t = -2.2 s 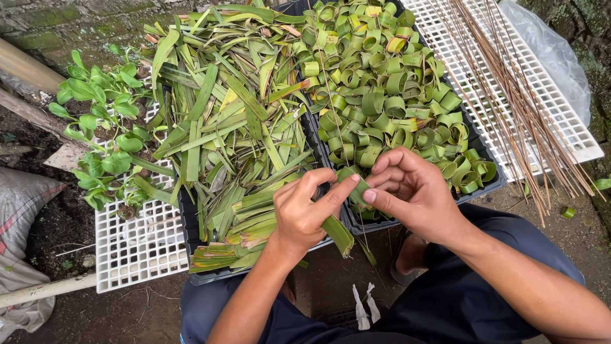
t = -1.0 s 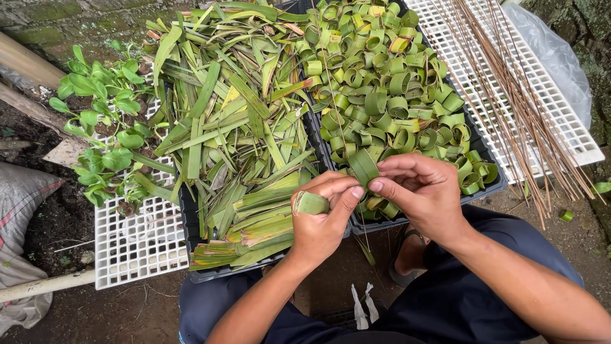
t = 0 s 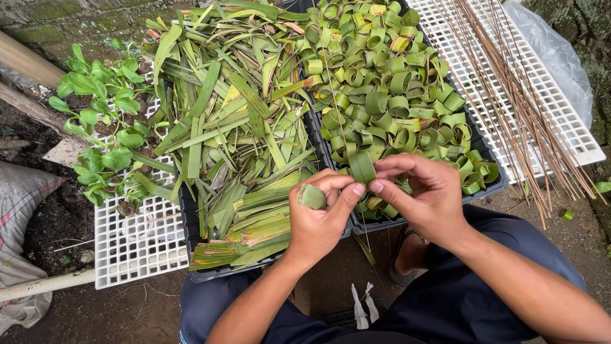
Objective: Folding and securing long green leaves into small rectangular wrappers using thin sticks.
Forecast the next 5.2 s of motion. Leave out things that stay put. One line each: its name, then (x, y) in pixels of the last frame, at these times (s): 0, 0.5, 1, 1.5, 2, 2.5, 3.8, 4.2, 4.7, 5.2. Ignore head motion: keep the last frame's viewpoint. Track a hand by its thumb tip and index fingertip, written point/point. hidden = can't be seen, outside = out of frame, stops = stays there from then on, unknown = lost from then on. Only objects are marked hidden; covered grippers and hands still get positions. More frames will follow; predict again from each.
bunch of green leaf strips: (312, 196) (308, 195) (315, 210) (258, 179) (267, 174) (298, 192) (335, 239) (325, 211) (308, 192) (302, 187)
green leaf strip: (362, 167) (356, 171) (361, 175) (299, 148) (307, 148) (340, 164) (352, 182) (348, 166) (353, 163) (350, 170)
thin brown stick: (344, 141) (344, 141) (344, 141) (344, 141) (344, 162) (459, 202) (489, 233) (483, 224) (483, 186) (484, 168)
left hand: (360, 183)/(361, 188) (359, 186)/(361, 177) (364, 189)/(367, 179) (305, 161)/(310, 151) (313, 159)/(316, 148) (343, 177)/(321, 208) (347, 189)/(361, 191) (345, 184)/(353, 173) (345, 176)/(348, 172) (344, 186)/(344, 187)
right hand: (369, 185)/(374, 163) (363, 186)/(364, 185) (364, 188)/(363, 186) (375, 221)/(362, 227) (356, 251)/(340, 249) (386, 179)/(367, 172) (373, 191)/(367, 195) (370, 179)/(366, 178) (370, 170)/(367, 176) (367, 177)/(364, 183)

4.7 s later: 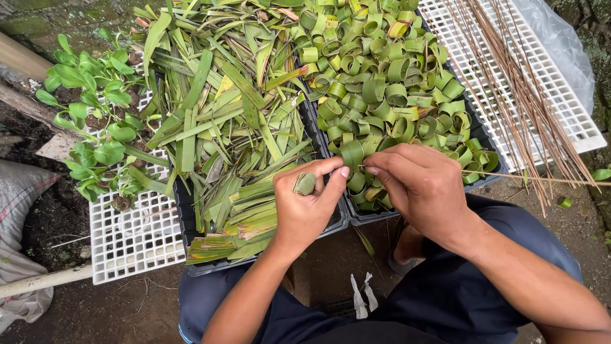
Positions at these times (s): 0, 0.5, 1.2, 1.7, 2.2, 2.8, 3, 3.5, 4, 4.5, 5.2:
bunch of green leaf strips: (305, 183) (300, 179) (306, 184) (307, 184) (313, 186) (320, 189) (315, 182) (313, 181) (275, 153) (249, 151) (305, 149)
green leaf strip: (351, 153) (349, 160) (356, 173) (354, 168) (358, 166) (363, 164) (359, 165) (333, 157) (323, 155) (294, 138) (336, 144)
thin brown stick: (487, 174) (487, 155) (483, 157) (481, 152) (491, 181) (494, 162) (494, 164) (479, 169) (425, 136) (358, 140) (343, 115)
left hand: (344, 166)/(347, 162) (342, 176)/(343, 178) (350, 186)/(346, 201) (345, 183)/(351, 187) (344, 179)/(355, 177) (362, 187)/(359, 174) (357, 183)/(355, 175) (332, 170)/(338, 161) (322, 168)/(324, 167) (297, 148)/(302, 141) (334, 156)/(331, 156)
right hand: (370, 160)/(366, 166) (366, 167)/(363, 173) (366, 179)/(362, 184) (371, 175)/(366, 181) (382, 176)/(376, 181) (378, 172)/(379, 178) (375, 175)/(376, 177) (384, 170)/(377, 167) (406, 160)/(395, 161) (367, 207)/(355, 214) (373, 208)/(367, 198)

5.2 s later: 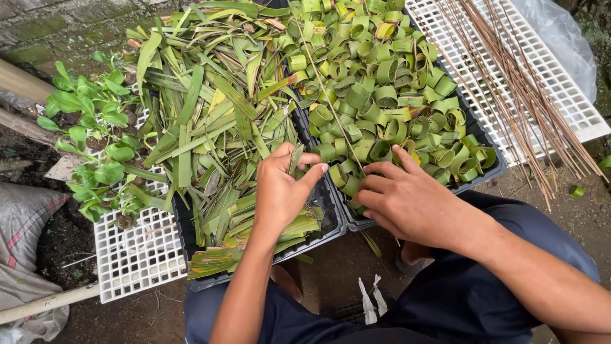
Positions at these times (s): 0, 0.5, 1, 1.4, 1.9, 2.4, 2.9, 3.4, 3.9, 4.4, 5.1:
bunch of green leaf strips: (295, 160) (322, 161) (364, 184) (359, 183) (332, 176) (324, 173) (325, 172) (258, 167) (274, 186) (286, 197) (292, 206)
green leaf strip: hidden hidden hidden hidden hidden (333, 174) (370, 184) (297, 167) (304, 168) (319, 177) (323, 185)
left hand: (325, 164)/(321, 165) (366, 173)/(375, 153) (404, 206)/(387, 217) (395, 199)/(382, 210) (365, 192)/(359, 193) (342, 176)/(350, 208) (362, 184)/(362, 167) (302, 171)/(293, 153) (309, 180)/(306, 189) (312, 184)/(314, 163) (312, 185)/(321, 166)
right hand: (367, 214)/(361, 204) (365, 188)/(369, 183) (367, 176)/(375, 163) (361, 174)/(361, 172) (331, 184)/(331, 165) (341, 165)/(333, 158) (378, 144)/(369, 138) (319, 211)/(305, 205) (320, 201)/(309, 193) (326, 192)/(327, 159) (327, 188)/(324, 164)

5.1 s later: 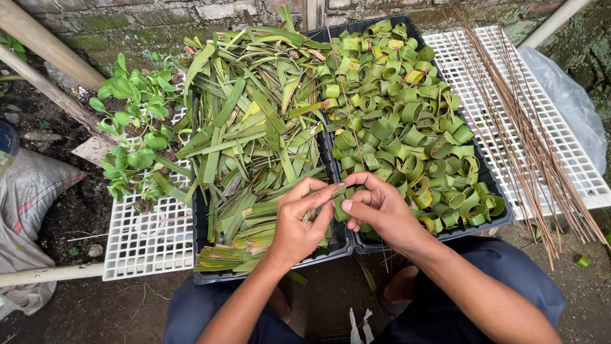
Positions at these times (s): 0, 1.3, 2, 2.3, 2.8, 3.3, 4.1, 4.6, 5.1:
bunch of green leaf strips: (309, 216) (319, 224) (312, 223) (292, 206) (305, 228) (311, 242) (255, 193) (282, 202) (300, 212)
green leaf strip: (341, 203) (349, 204) (345, 203) (351, 197) (345, 201) (351, 205) (291, 170) (318, 179) (334, 185)
thin brown stick: (361, 151) (361, 151) (361, 151) (361, 151) (361, 151) (361, 151) (361, 151) (496, 221) (490, 224)
left hand: (331, 200)/(344, 183) (338, 202)/(351, 193) (331, 199)/(344, 192) (339, 204)/(334, 196) (351, 211)/(351, 199) (356, 219)/(358, 206) (294, 175)/(306, 177) (320, 188)/(326, 177) (337, 196)/(341, 196)
right hand: (343, 206)/(343, 183) (354, 208)/(356, 180) (352, 217)/(360, 192) (358, 210)/(371, 193) (354, 211)/(364, 198) (356, 217)/(367, 203) (360, 261)/(359, 263) (368, 198)/(373, 199) (357, 201)/(364, 198)

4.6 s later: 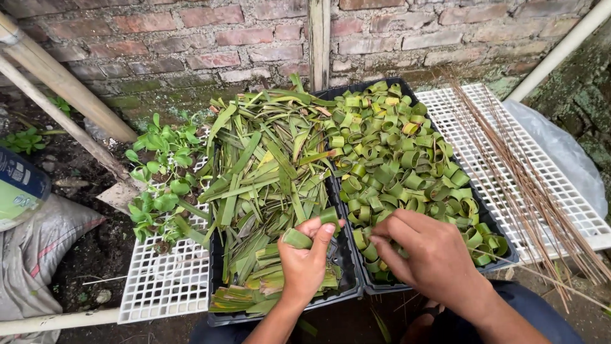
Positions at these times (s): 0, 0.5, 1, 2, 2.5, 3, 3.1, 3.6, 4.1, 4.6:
bunch of green leaf strips: (297, 239) (313, 248) (314, 252) (323, 245) (313, 243) stops
green leaf strip: (329, 218) (343, 223) (345, 224) (349, 219) (351, 220) (352, 223) (352, 223) (354, 228) (355, 244) (358, 236)
thin brown stick: (496, 257) (491, 260) (486, 254) (482, 227) (480, 217) (474, 213) (474, 215) (466, 204) (454, 201) (460, 206)
left hand: (331, 226)/(336, 216) (347, 234)/(350, 234) (350, 235)/(353, 230) (348, 234)/(348, 218) (348, 233)/(352, 226) (346, 234)/(349, 237) (345, 234)/(349, 237) (346, 239)/(348, 239) (348, 253)/(349, 257) (349, 247)/(353, 247)
right hand: (375, 234)/(380, 235) (365, 238)/(371, 235) (365, 237)/(369, 237) (366, 232)/(368, 226) (363, 229)/(366, 231) (356, 238)/(360, 230) (356, 237)/(361, 228) (357, 241)/(364, 239) (362, 246)/(360, 250) (370, 239)/(366, 239)

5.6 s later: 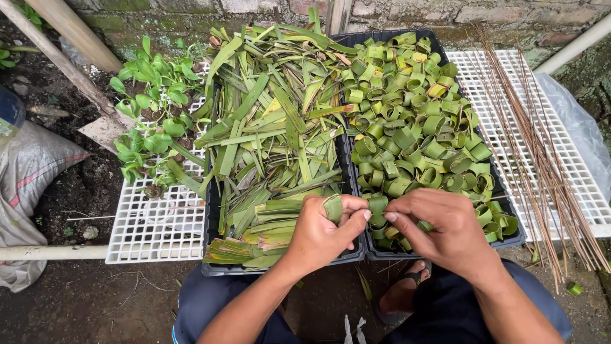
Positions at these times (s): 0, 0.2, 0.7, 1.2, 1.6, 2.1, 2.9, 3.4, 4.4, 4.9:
bunch of green leaf strips: (332, 207) (338, 210) (345, 208) (339, 214) (322, 192) (345, 212) (358, 198) (393, 239) (325, 184) (326, 189)
green leaf strip: (377, 204) (378, 199) (376, 200) (352, 185) (362, 212) (365, 189) (391, 197) hidden hidden hidden
green leaf strip: hidden hidden hidden hidden hidden hidden hidden (423, 231) (366, 203) (369, 196)
thin brown stick: (496, 197) (507, 205) (506, 204) (490, 227) (478, 180) (509, 201) (543, 215) (514, 233) (525, 226) (496, 235)
left hand: (364, 216)/(375, 210) (368, 215)/(374, 203) (373, 213)/(376, 212) (350, 193)/(353, 195) (360, 222)/(365, 223) (363, 196)/(369, 189) (383, 207)/(388, 206) (410, 256)/(413, 258) (372, 197)/(365, 189) (364, 194)/(363, 183)
right hand: (389, 209)/(384, 215) (392, 205)/(387, 210) (389, 205)/(386, 209) (397, 210)/(390, 207) (418, 206)/(406, 208) (414, 195)/(421, 201) (432, 206)/(446, 195) (397, 227)/(405, 223) (407, 214)/(400, 204) (380, 228)/(374, 230)

